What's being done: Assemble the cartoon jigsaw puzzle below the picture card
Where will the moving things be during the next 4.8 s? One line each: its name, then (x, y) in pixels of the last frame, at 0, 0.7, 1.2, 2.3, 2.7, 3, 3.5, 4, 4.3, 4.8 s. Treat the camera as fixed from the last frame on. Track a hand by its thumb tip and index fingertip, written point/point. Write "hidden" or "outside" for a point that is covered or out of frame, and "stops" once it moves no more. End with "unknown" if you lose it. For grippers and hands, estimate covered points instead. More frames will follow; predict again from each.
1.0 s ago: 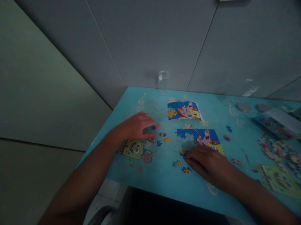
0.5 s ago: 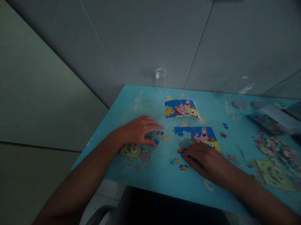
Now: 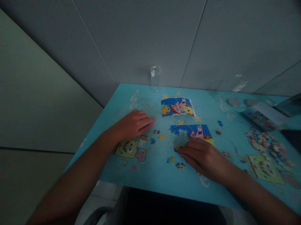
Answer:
yellow and light blue puzzle piece: (171, 160) (171, 159) (175, 151) (188, 138) (188, 138) (188, 138) (188, 147) (190, 146) stops
left hand: (151, 127)/(154, 123) (154, 131)/(158, 127) (156, 133)/(161, 130) (159, 136)/(163, 133) (159, 136)/(163, 133) (159, 137)/(163, 134) (168, 153)/(169, 151) (169, 159)/(171, 155) stops
right hand: (182, 157)/(178, 155) (175, 164)/(174, 163) (179, 155)/(171, 149) (187, 141)/(184, 131) (188, 141)/(184, 131) (187, 142)/(184, 132) (192, 151)/(185, 140) (193, 150)/(187, 139) stops

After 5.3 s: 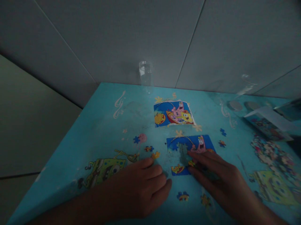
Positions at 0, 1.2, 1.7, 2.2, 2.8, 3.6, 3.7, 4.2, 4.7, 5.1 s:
yellow and light blue puzzle piece: (191, 164) (190, 164) (186, 170) (180, 193) (173, 186) (164, 178) (164, 177) (164, 178) (162, 178) (162, 178)
blue puzzle piece: (223, 132) (223, 132) (223, 132) (223, 132) (223, 132) (220, 129) (221, 130) (220, 131) (204, 137) (182, 143)
left hand: (166, 190)/(169, 183) (165, 190)/(169, 184) (167, 188)/(168, 183) (172, 194)/(164, 187) (171, 199)/(166, 205) (165, 179)/(158, 181) (164, 178)/(159, 180) (164, 177)/(161, 178) (165, 166)/(166, 165) (173, 151)/(177, 147)
right hand: (194, 169)/(187, 155) (193, 168)/(190, 157) (190, 175)/(186, 164) (183, 195)/(176, 194) (178, 216)/(173, 208) (222, 132)/(220, 129) (222, 133)/(220, 130) (224, 135)/(222, 134) (207, 140)/(203, 136) (186, 149)/(179, 142)

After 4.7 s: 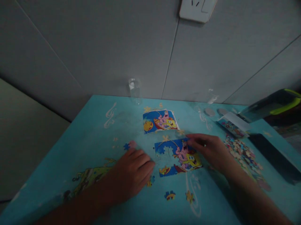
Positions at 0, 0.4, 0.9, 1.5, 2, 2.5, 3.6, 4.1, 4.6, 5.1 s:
blue puzzle piece: (187, 139) (168, 147) (167, 151) stops
left hand: (153, 168)/(154, 168) (160, 154)/(164, 150) (158, 156)/(163, 151) stops
right hand: (188, 141)/(186, 138) (172, 151)/(166, 146) (171, 153)/(166, 151) (170, 154)/(168, 152) (170, 155)/(169, 155) (169, 155)/(168, 154) (169, 155)/(169, 156) (169, 154)/(169, 155) (170, 155)/(169, 155) (171, 157)/(167, 154)

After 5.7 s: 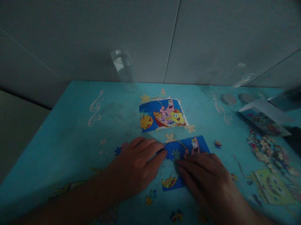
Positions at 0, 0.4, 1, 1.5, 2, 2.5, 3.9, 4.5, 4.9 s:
blue puzzle piece: (171, 156) (170, 155) (170, 156) (169, 155) (173, 156) (166, 167) stops
left hand: (160, 162)/(168, 153) (157, 159)/(169, 151) stops
right hand: (184, 169)/(177, 164) (183, 171)/(176, 167) (179, 166)/(175, 161) (175, 162)/(173, 159) (183, 166)/(177, 163) (177, 180)/(169, 177) (182, 188)/(173, 178) (177, 183)/(169, 176) (176, 182)/(170, 177)

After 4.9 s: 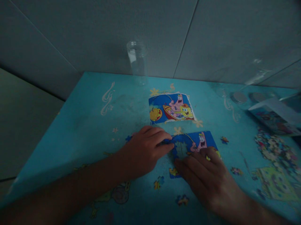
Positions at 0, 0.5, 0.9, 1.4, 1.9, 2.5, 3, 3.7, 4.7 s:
blue puzzle piece: (175, 154) (178, 155) (178, 154) (178, 155) (203, 144) (212, 132) (218, 125) stops
left hand: (163, 148)/(174, 147) (163, 148)/(174, 147) (163, 147)/(174, 147) (163, 147)/(174, 147) (162, 148)/(175, 147) (159, 147)/(174, 146) (154, 149)/(169, 148) (119, 121)/(133, 112) (152, 157)/(166, 152)
right hand: (185, 169)/(177, 165) (191, 168)/(182, 164) (189, 169)/(182, 166) (188, 169)/(181, 165) (211, 147)/(210, 146) (224, 126)/(221, 126) (228, 126)/(222, 126) (227, 126)/(222, 125) (250, 178)/(239, 167)

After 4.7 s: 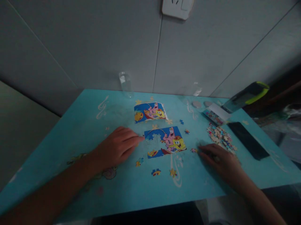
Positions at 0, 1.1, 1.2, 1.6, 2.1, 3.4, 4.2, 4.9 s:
pink patterned puzzle piece: (194, 150) (170, 137) (166, 137) (169, 137) (163, 140) (163, 140) (169, 137) (169, 141)
left hand: (135, 144)/(145, 140) (158, 202)/(163, 198) (158, 210)/(161, 206) (153, 211)/(161, 206) (158, 193)/(162, 187) (155, 174)/(160, 170) (154, 172)/(160, 168) (124, 130)/(128, 126)
right hand: (202, 154)/(198, 149) (178, 136)/(173, 136) (171, 133)/(168, 134) (171, 135)/(169, 133) (166, 139)/(164, 137) (170, 140)/(165, 138) (171, 137)/(168, 136) (172, 143)/(170, 143)

